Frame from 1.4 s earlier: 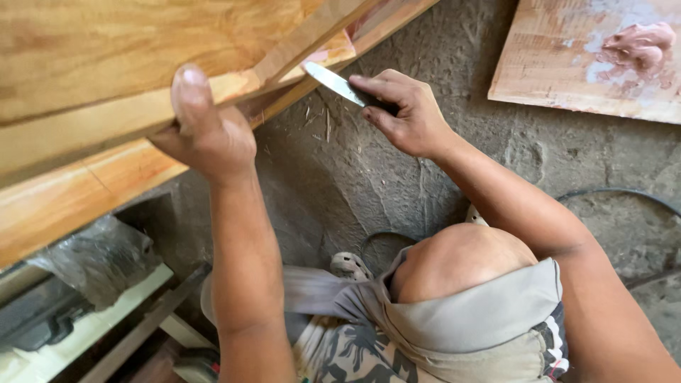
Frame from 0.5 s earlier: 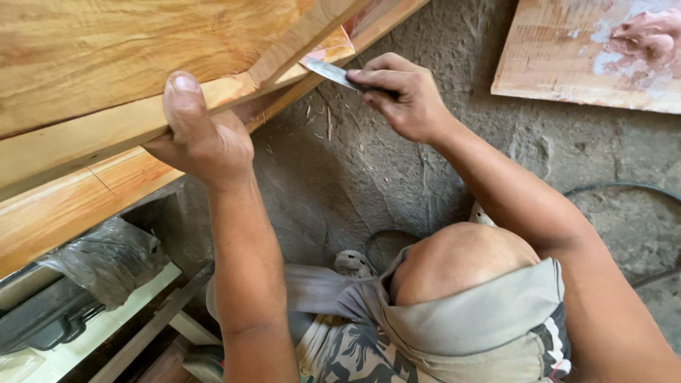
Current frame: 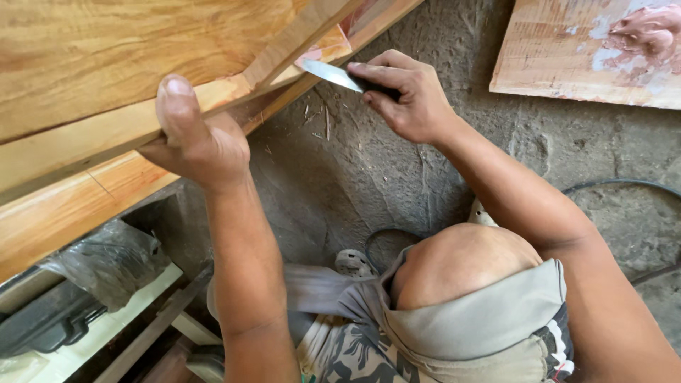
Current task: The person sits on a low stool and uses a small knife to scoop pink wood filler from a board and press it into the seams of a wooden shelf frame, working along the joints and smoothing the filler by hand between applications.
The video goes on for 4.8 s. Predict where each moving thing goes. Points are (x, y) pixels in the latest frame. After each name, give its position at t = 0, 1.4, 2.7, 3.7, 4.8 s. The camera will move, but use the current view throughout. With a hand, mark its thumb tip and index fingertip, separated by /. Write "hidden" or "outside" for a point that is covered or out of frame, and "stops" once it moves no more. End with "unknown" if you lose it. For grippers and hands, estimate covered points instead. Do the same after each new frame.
small knife with dark handle: (349, 81) (321, 99) (324, 95) (357, 82) (350, 80)
left hand: (181, 94)/(161, 77) (154, 96)/(115, 71) (159, 99)/(90, 66) (164, 94)/(114, 67) (159, 91)/(132, 74)
right hand: (366, 97)/(349, 67) (350, 113)/(324, 96) (342, 114)/(325, 86) (367, 103)/(356, 75) (365, 106)/(355, 82)

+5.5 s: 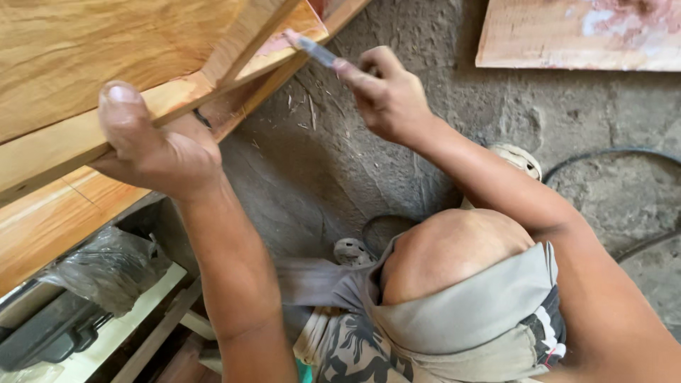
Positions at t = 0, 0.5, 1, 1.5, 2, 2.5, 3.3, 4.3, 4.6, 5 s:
small knife with dark handle: (332, 62) (337, 59) (334, 62) (340, 59) (340, 71) (351, 60) (319, 89) (334, 87) (314, 94) (307, 98)
left hand: (133, 98)/(71, 75) (125, 99)/(52, 76) (122, 98)/(50, 75) (123, 96)/(56, 71) (128, 101)/(58, 74) (125, 97)/(58, 70) (128, 100)/(65, 74) (132, 95)/(107, 79) (135, 94)/(115, 80) (135, 98)/(91, 74)
right hand: (357, 87)/(338, 65) (359, 84)/(341, 62) (359, 87)/(342, 66) (361, 81)/(347, 58) (355, 90)/(339, 72) (362, 80)/(346, 55) (346, 111)/(320, 87) (350, 105)/(326, 75) (338, 120)/(308, 89) (333, 125)/(303, 92)

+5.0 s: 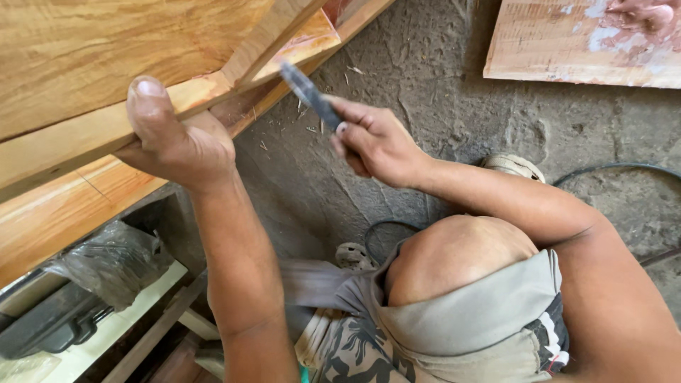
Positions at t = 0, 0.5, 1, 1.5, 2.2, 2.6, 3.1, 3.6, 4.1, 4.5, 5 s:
small knife with dark handle: (318, 103) (306, 113) (305, 101) (314, 95) (333, 83) (323, 100) (308, 95) (308, 97) (310, 89) (319, 79) (343, 62)
left hand: (155, 95)/(114, 71) (147, 97)/(113, 75) (151, 95)/(111, 70) (150, 92)/(92, 64) (150, 96)/(95, 66) (147, 91)/(133, 92) (144, 89)/(126, 81) (148, 92)/(100, 73) (149, 95)/(91, 66) (146, 95)/(89, 74) (151, 96)/(105, 78)
right hand: (342, 130)/(315, 97) (336, 138)/(308, 100) (338, 131)/(317, 92) (343, 124)/(320, 81) (360, 114)/(341, 78) (354, 123)/(330, 85) (342, 129)/(317, 84) (342, 129)/(317, 80) (344, 120)/(327, 77) (348, 108)/(331, 60) (364, 101)/(353, 60)

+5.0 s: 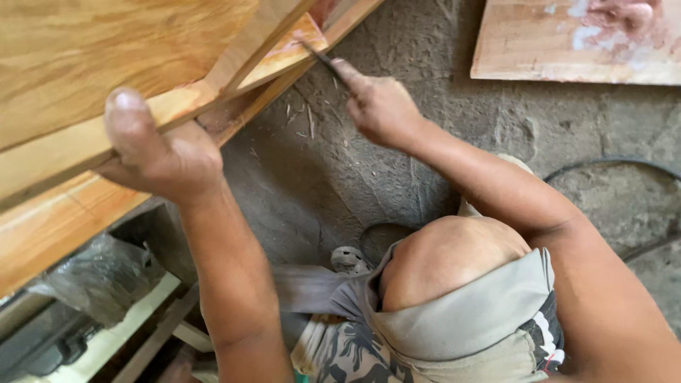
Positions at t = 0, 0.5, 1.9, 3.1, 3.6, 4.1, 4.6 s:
small knife with dark handle: (330, 66) (321, 70) (333, 73) (335, 73) (351, 66) (305, 88) (290, 100)
left hand: (134, 106)/(84, 90) (130, 108)/(89, 93) (133, 103)/(102, 80) (123, 102)/(86, 90) (126, 102)/(102, 90) (132, 94)/(114, 94) (130, 99)/(97, 80)
right hand: (353, 104)/(340, 63) (355, 103)/(341, 60) (368, 111)/(354, 76) (357, 103)/(347, 59) (368, 96)/(351, 58) (345, 123)/(319, 78) (332, 139)/(307, 91)

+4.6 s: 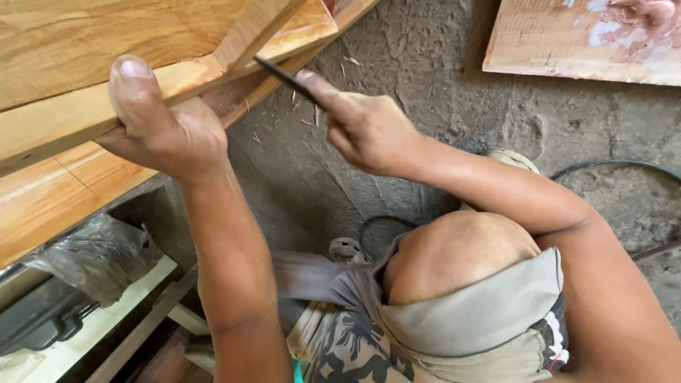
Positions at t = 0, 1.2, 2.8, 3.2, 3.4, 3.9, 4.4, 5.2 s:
small knife with dark handle: (297, 85) (595, 102) (434, 24) outside outside (317, 52) (302, 76) (257, 99)
left hand: (135, 74)/(101, 52) outside/(232, 23) outside outside outside outside outside outside
right hand: (338, 128)/(314, 77) (595, 143)/(604, 92) (462, 51)/(450, 35) (459, 30)/(448, 22) (423, 30)/(412, 34) (337, 70)/(325, 65) (327, 104)/(306, 83) (313, 118)/(281, 90)

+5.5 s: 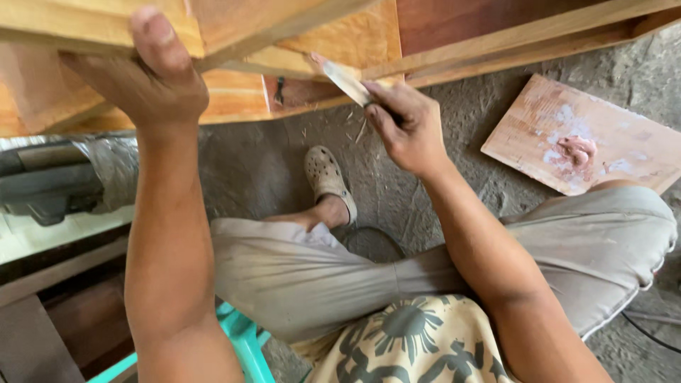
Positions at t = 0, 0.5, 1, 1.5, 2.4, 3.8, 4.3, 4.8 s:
small knife with dark handle: (360, 94) (350, 88) (358, 89) (345, 85) (348, 86) (328, 109) (324, 108) (331, 98)
left hand: (161, 21)/outside (173, 24)/(153, 18) (156, 22)/outside (160, 27)/outside (147, 22)/(109, 1) (153, 21)/outside (159, 20)/(138, 1) (164, 20)/(158, 17)
right hand: (373, 107)/(368, 83) (366, 106)/(359, 82) (366, 107)/(366, 75) (361, 106)/(357, 83) (368, 106)/(354, 80) (348, 137)/(332, 113) (345, 134)/(328, 108) (353, 126)/(337, 95)

